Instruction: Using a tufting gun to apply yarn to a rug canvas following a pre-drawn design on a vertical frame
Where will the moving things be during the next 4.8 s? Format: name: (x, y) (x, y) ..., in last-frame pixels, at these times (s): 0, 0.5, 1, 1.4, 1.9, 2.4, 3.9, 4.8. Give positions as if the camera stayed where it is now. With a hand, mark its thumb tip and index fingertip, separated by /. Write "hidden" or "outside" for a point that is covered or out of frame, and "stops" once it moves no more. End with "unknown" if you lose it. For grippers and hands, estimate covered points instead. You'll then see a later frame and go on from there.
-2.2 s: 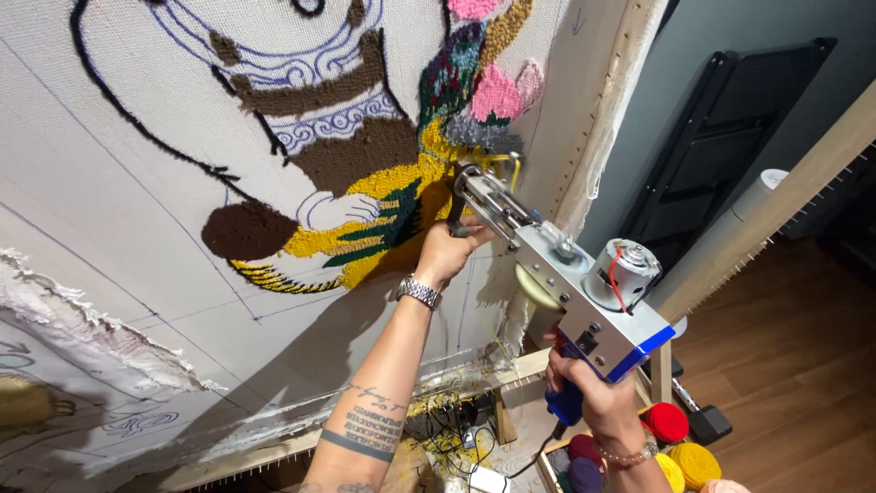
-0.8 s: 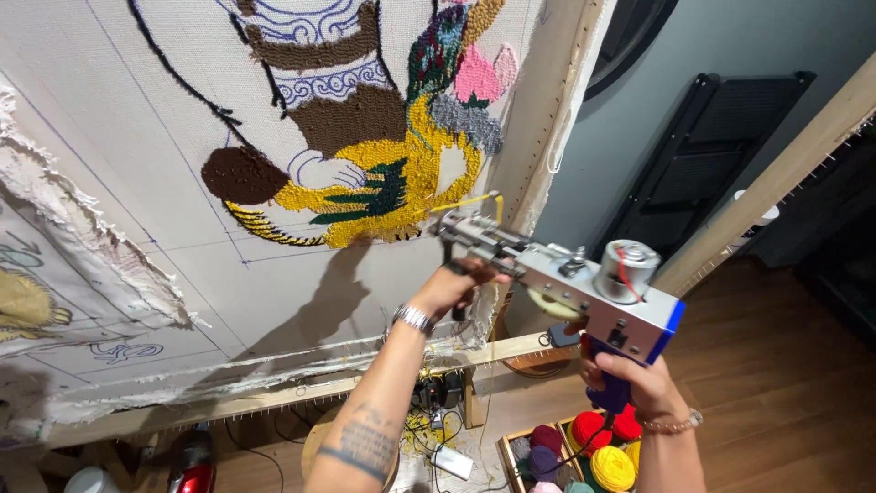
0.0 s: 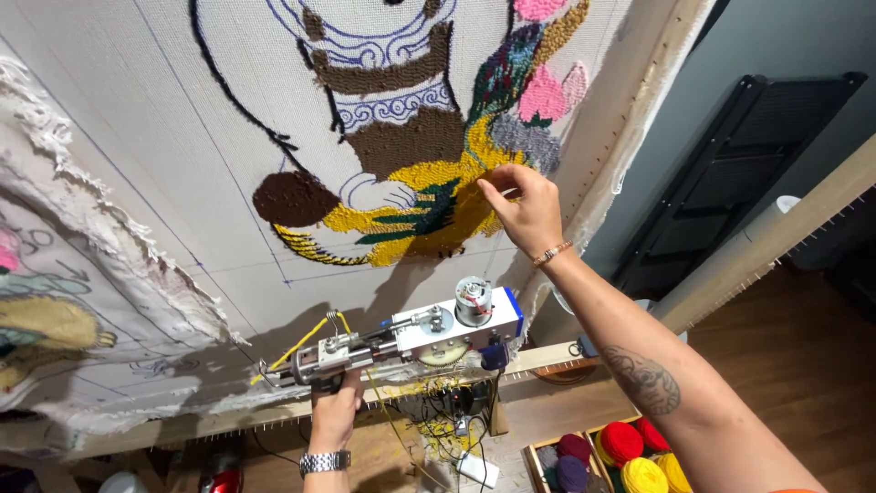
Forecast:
silver and blue tufting gun: (411, 337) (401, 336) (390, 337) (384, 337) (390, 339) (395, 342) (405, 348) (414, 361)
yellow yarn strand: (342, 323) (342, 315) (329, 315) (323, 312) (331, 314) (337, 316) (352, 317) (354, 334)
left hand: (358, 387)/(355, 399) (344, 368)/(336, 392) (333, 364)/(327, 379) (329, 344)/(324, 367) (335, 349)/(328, 366) (334, 354)/(334, 363) (343, 347)/(339, 365) (359, 370)/(362, 376)
right hand: (481, 184)/(488, 181) (479, 183)/(478, 187) (482, 169)/(481, 171) (465, 211)/(464, 212) (464, 196)/(463, 200) (454, 209)/(459, 211) (458, 213)/(459, 211) (452, 247)/(457, 242)

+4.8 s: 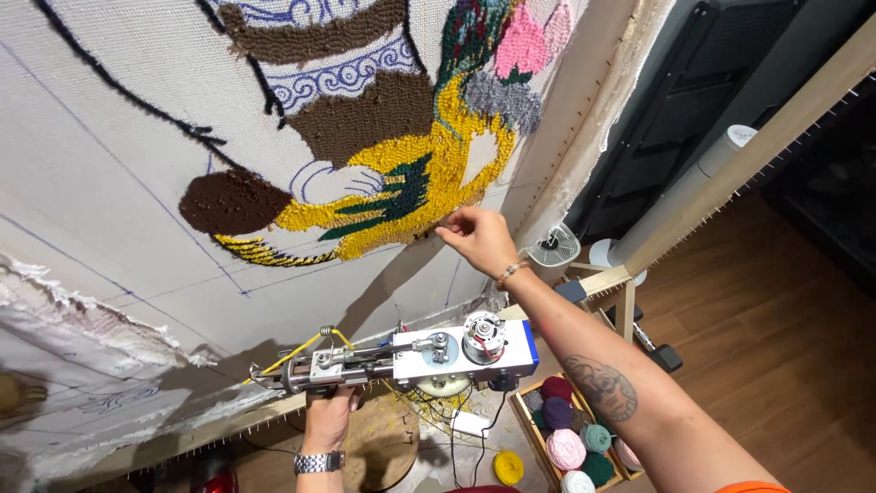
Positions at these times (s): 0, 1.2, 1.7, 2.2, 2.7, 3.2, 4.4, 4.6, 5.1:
silver and blue tufting gun: (413, 356) (655, 280) (682, 288) (668, 284) (665, 286) (622, 272) (498, 271) (518, 269) (621, 285)
yellow yarn strand: (344, 338) (551, 331) (564, 340) (554, 339) (551, 342) (530, 368) (647, 254) (469, 372) (575, 207)
left hand: (355, 376)/(360, 381) (544, 308)/(537, 288) (577, 297)/(570, 274) (570, 306)/(566, 296) (563, 309)/(563, 307) (537, 286)/(544, 276) (433, 291)/(432, 296) (451, 292)/(454, 294) (510, 291)/(484, 270)
right hand: (442, 233)/(446, 225) (670, 331)/(674, 331) (714, 355)/(724, 370) (709, 357)/(723, 374) (711, 365)/(724, 381) (588, 363)/(561, 310) (748, 182)/(723, 157) (696, 354)/(639, 306) (643, 357)/(652, 366)

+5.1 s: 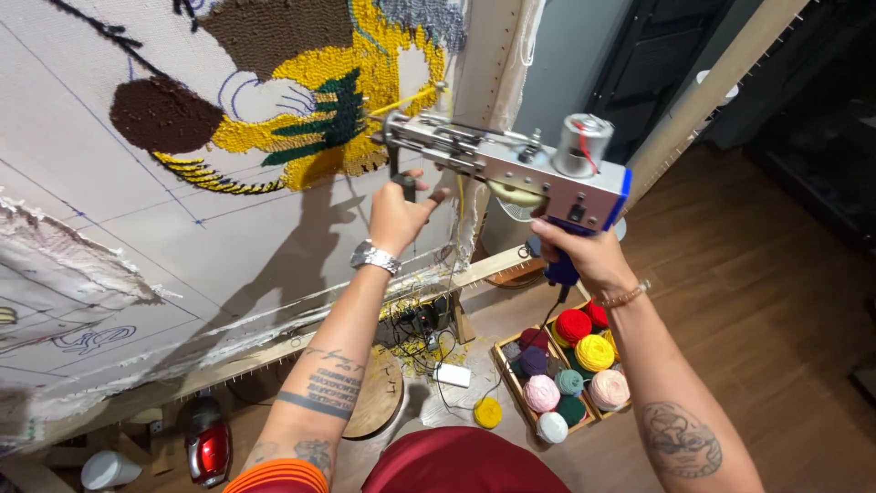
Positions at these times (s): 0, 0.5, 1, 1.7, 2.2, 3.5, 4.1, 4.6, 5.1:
silver and blue tufting gun: (527, 171) (553, 186) (535, 196) (501, 210) (488, 205) (447, 191) (450, 183) (457, 183) (462, 178)
yellow yarn strand: (460, 219) (460, 219) (460, 219) (460, 219) (460, 219) (438, 121) (442, 110) (439, 102) (439, 93)
left hand: (439, 194)/(416, 178) (463, 178)/(435, 168) (442, 173)/(429, 187) (420, 192)/(408, 206) (411, 183)/(397, 196) (352, 125)/(327, 134) (357, 122)/(329, 125) (362, 117)/(333, 122) (357, 120)/(345, 107)
right hand: (534, 223)/(543, 231) (551, 238)/(557, 247) (525, 251)/(528, 257) (495, 261)/(497, 270) (483, 254)/(482, 253) (430, 245)/(430, 270) (436, 247)/(440, 241) (458, 257)/(451, 245) (448, 253)/(457, 235)

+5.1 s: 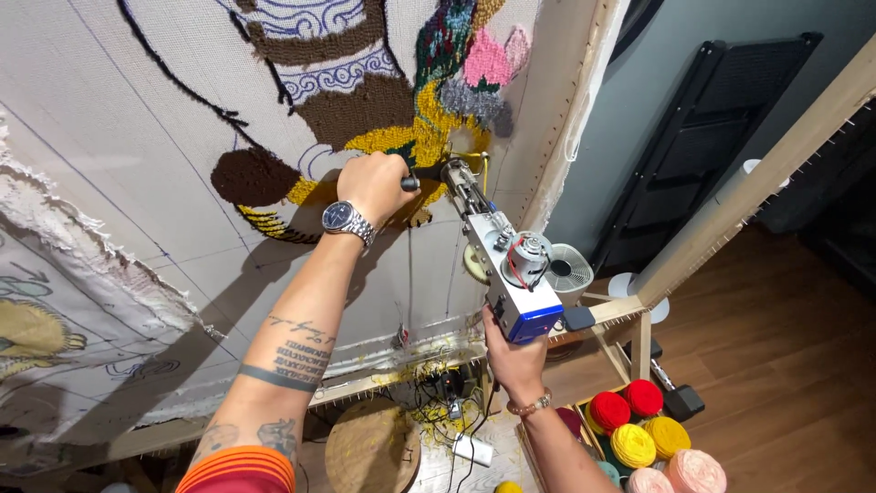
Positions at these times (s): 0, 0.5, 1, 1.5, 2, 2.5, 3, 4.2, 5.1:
silver and blue tufting gun: (502, 255) (507, 247) (511, 242) (514, 235) (516, 231) (522, 228) (587, 263) (566, 287) (498, 274)
yellow yarn strand: (486, 175) (491, 159) (491, 159) (497, 149) (499, 145) (506, 141) (534, 166) (492, 300) (468, 197)
left hand: (410, 195)/(401, 183) (412, 191)/(402, 176) (415, 182)/(403, 173) (416, 176)/(405, 163) (416, 166)/(404, 153) (421, 172)/(408, 158) (508, 247)/(518, 225) (493, 280)/(500, 268) (417, 219)/(406, 223)
right hand: (483, 325)/(493, 308) (484, 324)/(502, 301) (490, 315)/(513, 290) (489, 310)/(507, 288) (495, 296)/(509, 277) (502, 296)/(518, 278) (582, 326)/(591, 313) (571, 346)/(573, 346) (507, 342)/(520, 324)

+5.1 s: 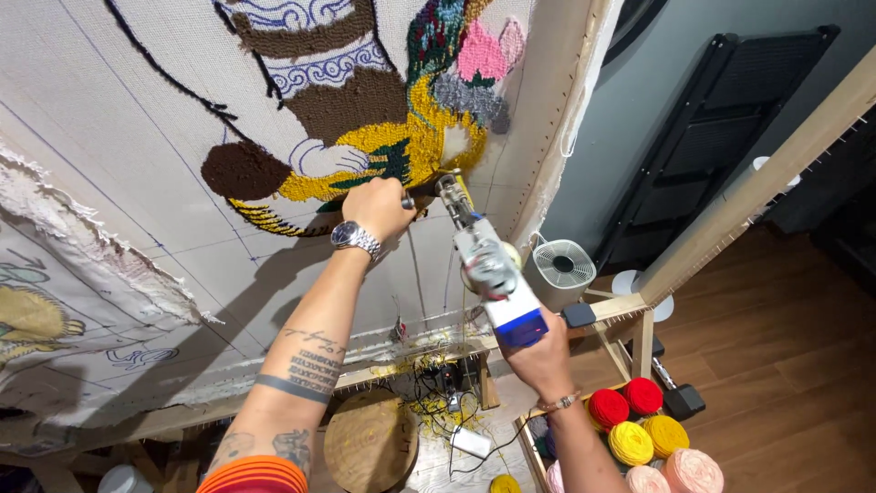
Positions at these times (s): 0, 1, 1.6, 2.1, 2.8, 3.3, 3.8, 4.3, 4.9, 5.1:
silver and blue tufting gun: (490, 267) (507, 251) (511, 245) (514, 240) (528, 227) (530, 221) (534, 224) (591, 258) (633, 283) (599, 280)
yellow yarn strand: (461, 189) (491, 177) (493, 168) (498, 160) (500, 145) (496, 136) (500, 131) (501, 269) (526, 287) (508, 300)
left hand: (411, 210)/(399, 215) (406, 191)/(395, 183) (405, 183)/(397, 176) (408, 183)/(399, 169) (405, 168)/(399, 158) (402, 153)/(399, 145) (409, 162)/(398, 154) (506, 249)/(518, 237) (531, 268)/(543, 262) (516, 277)/(522, 278)
right hand: (496, 335)/(510, 318) (481, 325)/(490, 311) (489, 320)/(499, 303) (497, 321)/(505, 301) (517, 301)/(520, 291) (514, 295)/(519, 290) (524, 301)/(527, 297) (590, 341)/(597, 321) (628, 365)/(630, 350) (605, 363)/(609, 357)

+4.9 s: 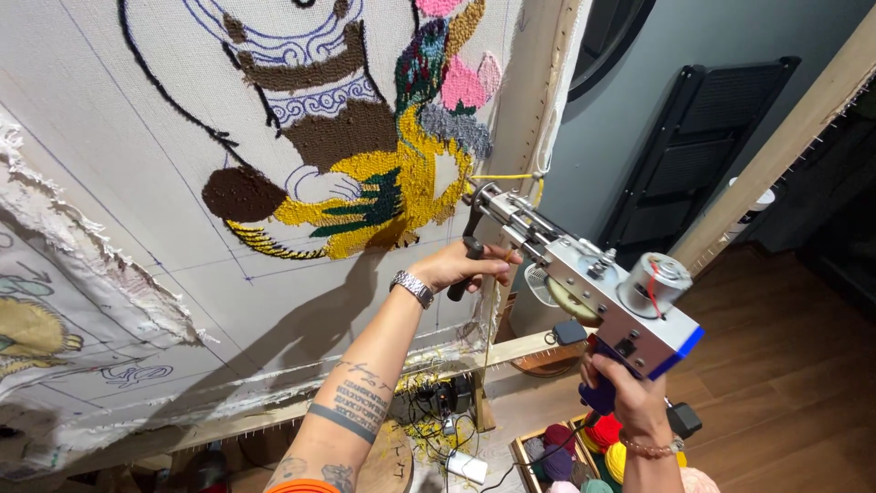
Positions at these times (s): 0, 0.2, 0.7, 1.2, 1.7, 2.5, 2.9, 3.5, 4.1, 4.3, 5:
silver and blue tufting gun: (595, 281) (567, 280) (534, 274) (506, 266) (488, 269) (497, 254) (499, 252) (505, 244) (509, 239) (510, 240) (515, 225)
yellow yarn strand: (501, 288) (486, 302) (467, 297) (458, 280) (467, 201) (469, 183) (470, 180) (475, 170) (479, 168) (477, 164) (480, 144)
left hand: (505, 270)/(517, 265) (494, 280)/(500, 282) (474, 279)/(481, 278) (455, 256)/(458, 255) (406, 229)/(392, 240) (403, 215)/(394, 225) (402, 210)/(393, 219) (407, 198)/(390, 208) (410, 189)/(388, 195) (403, 188)/(390, 192) (403, 177)/(390, 177)
right hand: (593, 355)/(595, 342) (572, 355)/(576, 350) (539, 339)/(544, 334) (505, 328)/(511, 309) (475, 337)/(469, 343) (486, 320)/(480, 328) (486, 318)/(483, 332) (496, 308)/(498, 308) (502, 303)/(502, 312) (503, 307)/(500, 322) (508, 302)/(509, 313)

